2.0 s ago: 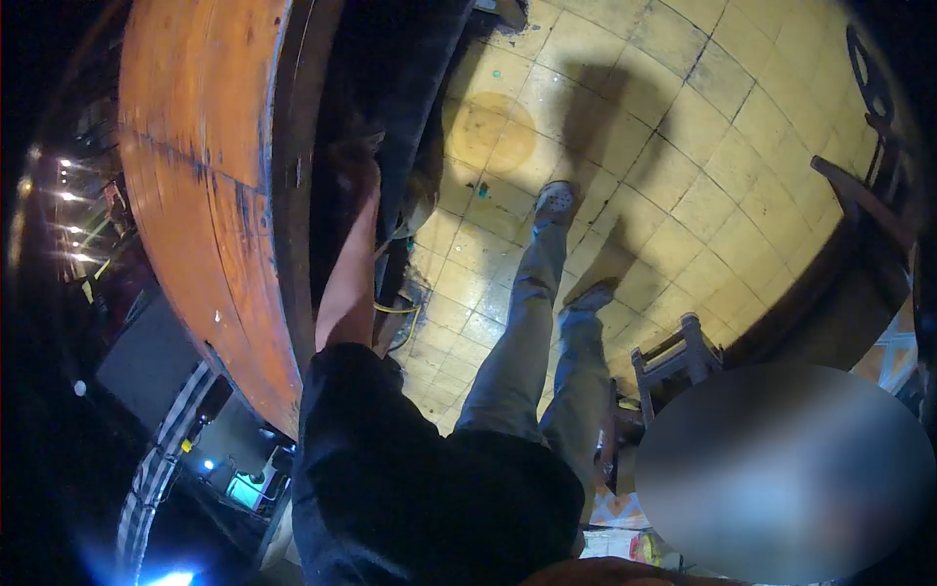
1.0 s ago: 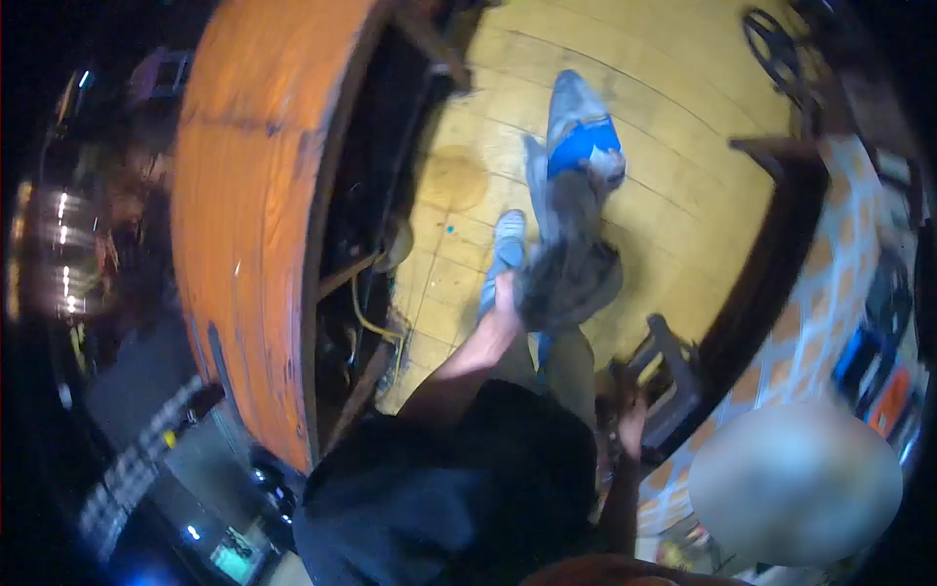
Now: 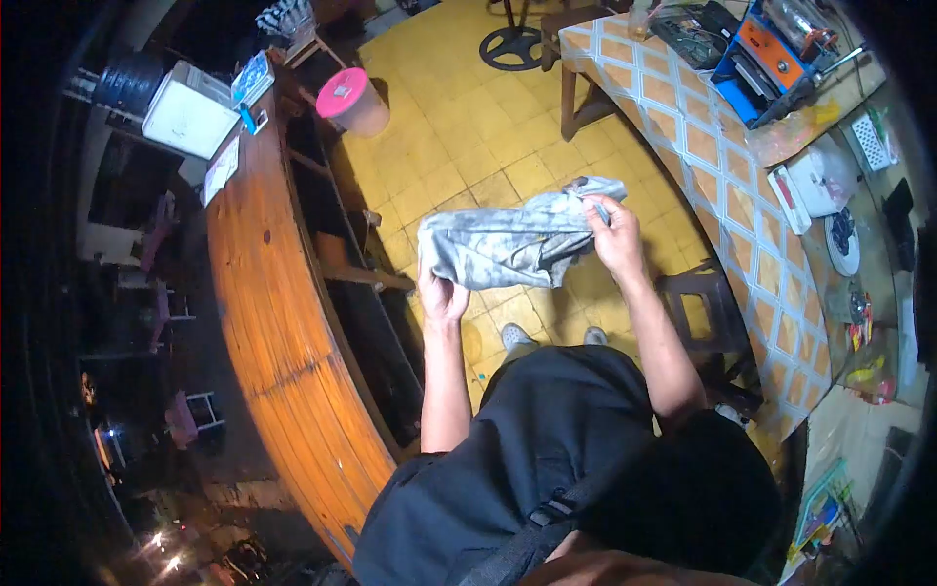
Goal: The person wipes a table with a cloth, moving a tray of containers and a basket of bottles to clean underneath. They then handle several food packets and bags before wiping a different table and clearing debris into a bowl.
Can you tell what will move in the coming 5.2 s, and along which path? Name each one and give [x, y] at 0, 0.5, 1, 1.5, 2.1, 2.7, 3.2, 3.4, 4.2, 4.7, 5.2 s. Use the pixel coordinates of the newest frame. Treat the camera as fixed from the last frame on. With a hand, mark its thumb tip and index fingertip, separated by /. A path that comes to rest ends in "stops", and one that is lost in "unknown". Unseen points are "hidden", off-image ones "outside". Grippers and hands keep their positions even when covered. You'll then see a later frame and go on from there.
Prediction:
grey cloth: [512, 242] [569, 183] [620, 93] [690, 92] [644, 24] [688, 87] [669, 65] [701, 99] [720, 135] [742, 126] [753, 149]
clear plastic cup with straw: [640, 22] [640, 22] [640, 22] [640, 22] outside outside outside outside [635, 15] [635, 32] [644, 27]
left hand: [426, 241]/[443, 223] [546, 172]/[540, 159] [605, 68]/[613, 70] [628, 35]/[620, 24] [622, 1]/outside outside outside outside [643, 30]/[644, 16] [646, 47]/[647, 34] [656, 37]/[655, 29]
right hand: [586, 201]/[584, 197] [619, 142]/[605, 141] [651, 98]/[631, 93] [693, 91]/[699, 94] [630, 24]/[643, 29] [682, 81]/[697, 87] [661, 62]/[676, 64] [698, 99]/[709, 103] [707, 135]/[726, 142] [736, 125]/[745, 131] [749, 145]/[762, 150]

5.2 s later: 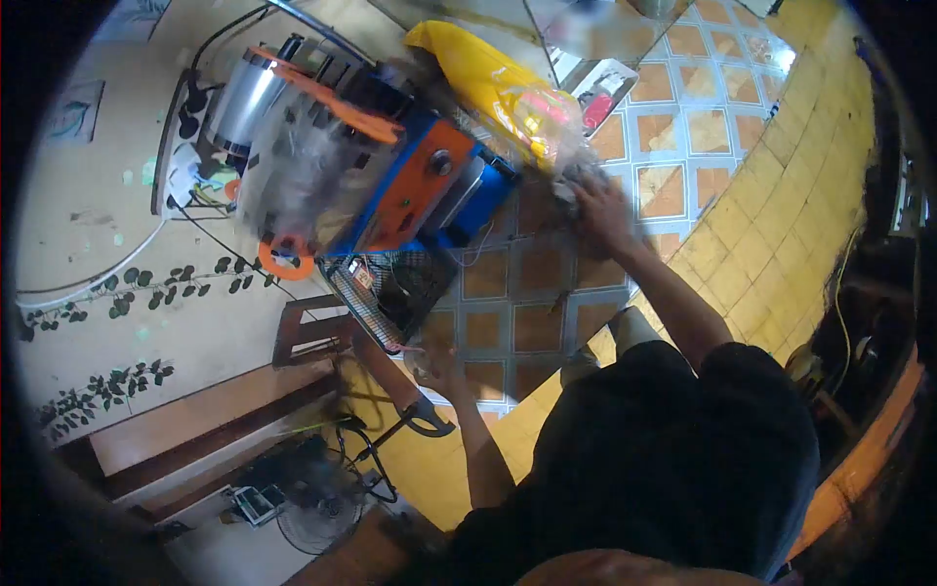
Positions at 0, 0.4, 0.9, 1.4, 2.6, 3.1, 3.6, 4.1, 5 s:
grey cloth: [583, 193] [568, 174] [552, 188] [632, 179] [700, 42] [707, 38] [667, 67] [708, 92] [784, 34]
small white rectangular tray with red item: [600, 98] [600, 98] [600, 98] [600, 98] [582, 88] stops
left hand: [441, 351]/[418, 347] [467, 375]/[433, 377] [482, 414]/[461, 411] [509, 409]/[499, 404] [581, 91]/[584, 87] [617, 197]/[612, 194] [615, 239]/[612, 235] outside outside
right hand: [579, 201]/[576, 176] [579, 187]/[577, 166] [546, 204]/[546, 180] [628, 194]/[631, 173] [701, 58]/[695, 41] [703, 57]/[699, 46] [668, 76]/[663, 63] [709, 117]/[703, 95] [788, 46]/[783, 32]

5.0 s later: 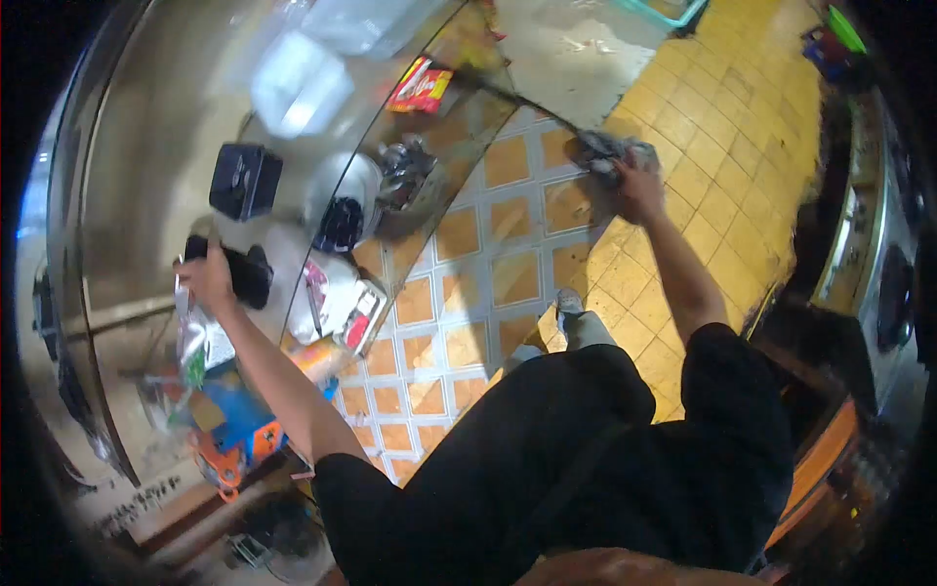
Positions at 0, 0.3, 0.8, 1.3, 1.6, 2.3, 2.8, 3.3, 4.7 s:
grey cloth: [615, 161] [544, 196] [549, 178] [387, 255] [461, 233] [398, 404] [491, 246] [461, 305] [517, 163]
left hand: [217, 231]/[176, 261] [217, 233]/[174, 268] [217, 291]/[175, 318] [478, 446]/[458, 444] [490, 445]/[476, 443] [496, 462]/[489, 461] [534, 449]/[531, 447] [500, 432]/[494, 425] [423, 201]/[383, 191]
right hand: [616, 181]/[614, 156] [550, 224]/[539, 201] [549, 205]/[544, 177] [392, 277]/[379, 262] [463, 254]/[453, 228] [412, 407]/[398, 401] [487, 257]/[478, 231] [478, 319]/[460, 299] [517, 166]/[503, 146]

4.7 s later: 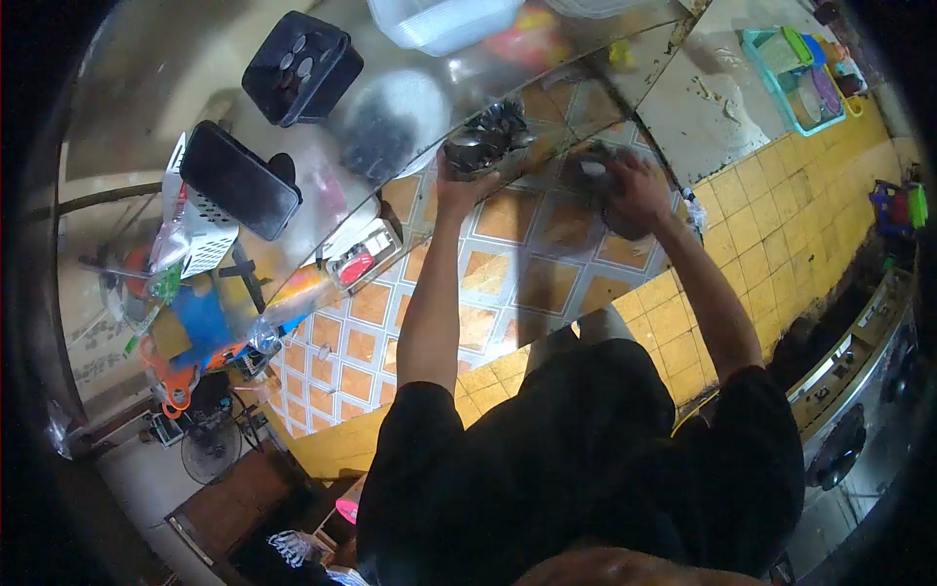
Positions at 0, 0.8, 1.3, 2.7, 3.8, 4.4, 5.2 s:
grey cloth: [612, 185] [559, 223] [535, 201] [689, 234] [647, 176] [645, 181] [641, 219]
cup of metal cutlery: [486, 144] [404, 195] [401, 178] stops
left hand: [495, 171]/[453, 138] [425, 214]/[382, 196] [424, 315]/[398, 308] [462, 339]/[450, 328] [592, 400]/[567, 396] [572, 386]/[552, 379] [596, 353]/[585, 344]
right hand: [610, 188]/[606, 160] [551, 243]/[544, 222] [526, 214]/[527, 192] [683, 236]/[696, 212] [643, 189]/[647, 168] [640, 182]/[646, 171] [652, 252]/[638, 226]

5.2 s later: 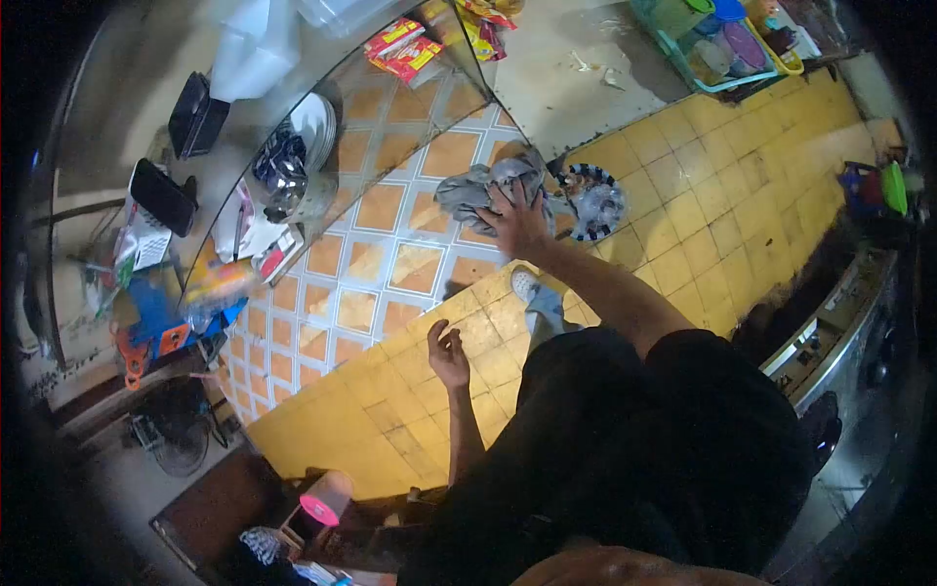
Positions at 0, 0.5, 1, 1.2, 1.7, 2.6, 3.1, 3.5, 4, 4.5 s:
grey cloth: [490, 196] [676, 194] [784, 279] [783, 313] [806, 146] [711, 16] outside outside [612, 67] outside
teal tray of lidded containers: [706, 40] [706, 40] [706, 40] [706, 40] [689, 43] [678, 43] [668, 51] [675, 48] [679, 48] [683, 56]
left hand: [454, 329]/[444, 321] [566, 307]/[557, 299] [727, 145]/[727, 147] [734, 95]/[735, 101] [683, 82]/[684, 85] [718, 92]/[699, 91] [691, 101]/[690, 102] [697, 91]/[701, 97] [698, 89]/[693, 97] [703, 93]/[691, 95]
right hand: [506, 228]/[487, 204] [670, 197]/[666, 173] [787, 269]/[787, 269] [792, 299]/[792, 296] [806, 156]/[810, 144] [708, 10]/outside outside outside [604, 56]/[602, 75] outside

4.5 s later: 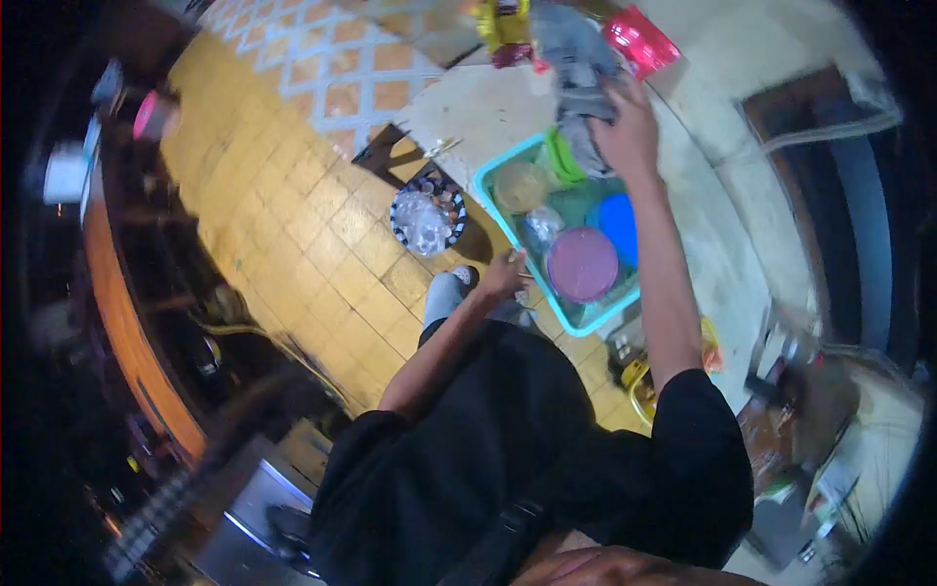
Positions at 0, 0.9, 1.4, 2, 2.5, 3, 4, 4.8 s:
grey cloth: [581, 81] [534, 321] [455, 214] [606, 257] [603, 242] [579, 138] [503, 182] [676, 277]
left hand: [527, 260]/[525, 252] [492, 162]/[497, 165] [489, 160]/[489, 167] [449, 200]/[455, 200] [488, 217]/[488, 215] [458, 219]/[459, 220] [486, 233]/[489, 227] [523, 232]/[524, 229]
right hand: [596, 116]/[597, 80] [540, 312]/[559, 313] [446, 209]/[462, 211] [557, 260]/[595, 255] [586, 246]/[616, 234] [555, 159]/[572, 133] [495, 190]/[493, 170] [667, 271]/[702, 275]

